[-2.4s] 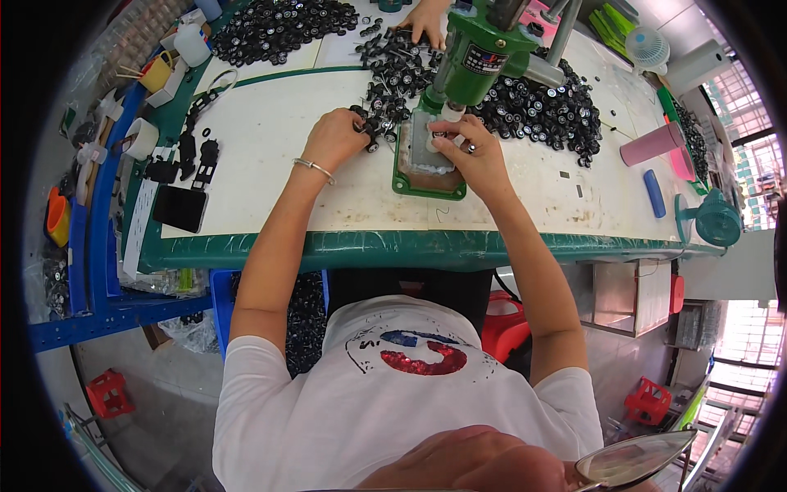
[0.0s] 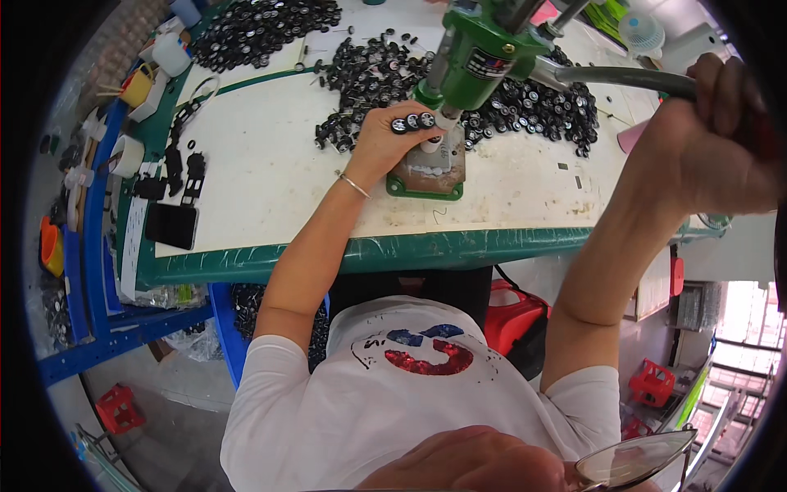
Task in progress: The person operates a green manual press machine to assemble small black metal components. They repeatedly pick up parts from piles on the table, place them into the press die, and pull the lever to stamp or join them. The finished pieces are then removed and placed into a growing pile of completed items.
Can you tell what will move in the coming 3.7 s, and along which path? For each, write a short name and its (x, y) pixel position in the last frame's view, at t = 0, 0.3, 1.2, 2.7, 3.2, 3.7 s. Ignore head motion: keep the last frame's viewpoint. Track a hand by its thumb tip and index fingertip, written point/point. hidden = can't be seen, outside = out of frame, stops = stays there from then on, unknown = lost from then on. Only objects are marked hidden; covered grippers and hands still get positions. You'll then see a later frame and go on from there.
metal press lever with red knob: (639, 80) (593, 21) (576, 24) stops
bunch of black wheels with axles: (413, 122) (419, 117) (321, 145) (347, 133) (342, 101) (372, 111)
small black wheels: hidden hidden (480, 136) (492, 144) (490, 132) (433, 132)
left hand: (441, 135)/(434, 121) (444, 130)/(439, 116) (342, 144)/(331, 145) (345, 145)/(341, 133) (349, 112)/(342, 99) (377, 121)/(378, 107)

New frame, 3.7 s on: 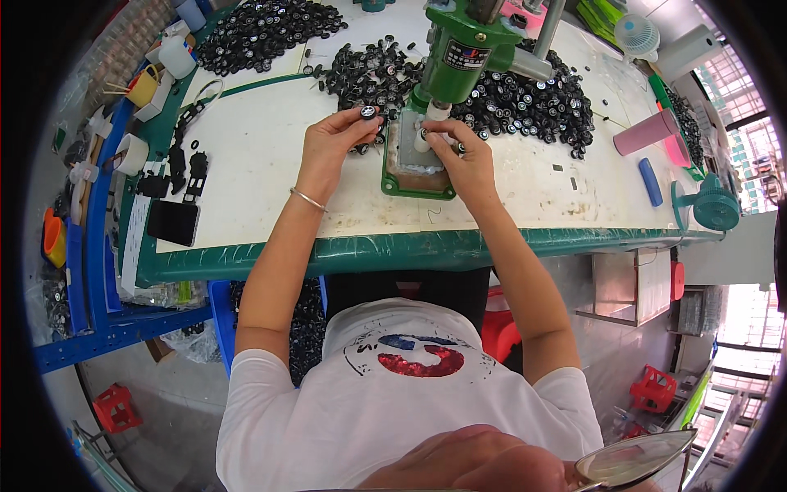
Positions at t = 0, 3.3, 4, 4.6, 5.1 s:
metal press lever with red knob: (550, 25) outside (553, 32) (557, 39) (557, 39)
black wheel with axle: hidden hidden (323, 156) (351, 150) (368, 146)
small black wheel: hidden hidden hidden (464, 149) (488, 144)
left hand: (373, 123)/(374, 109) (438, 133)/(434, 113) (347, 157)/(342, 147) (363, 155)/(357, 145) (365, 146)/(363, 139)

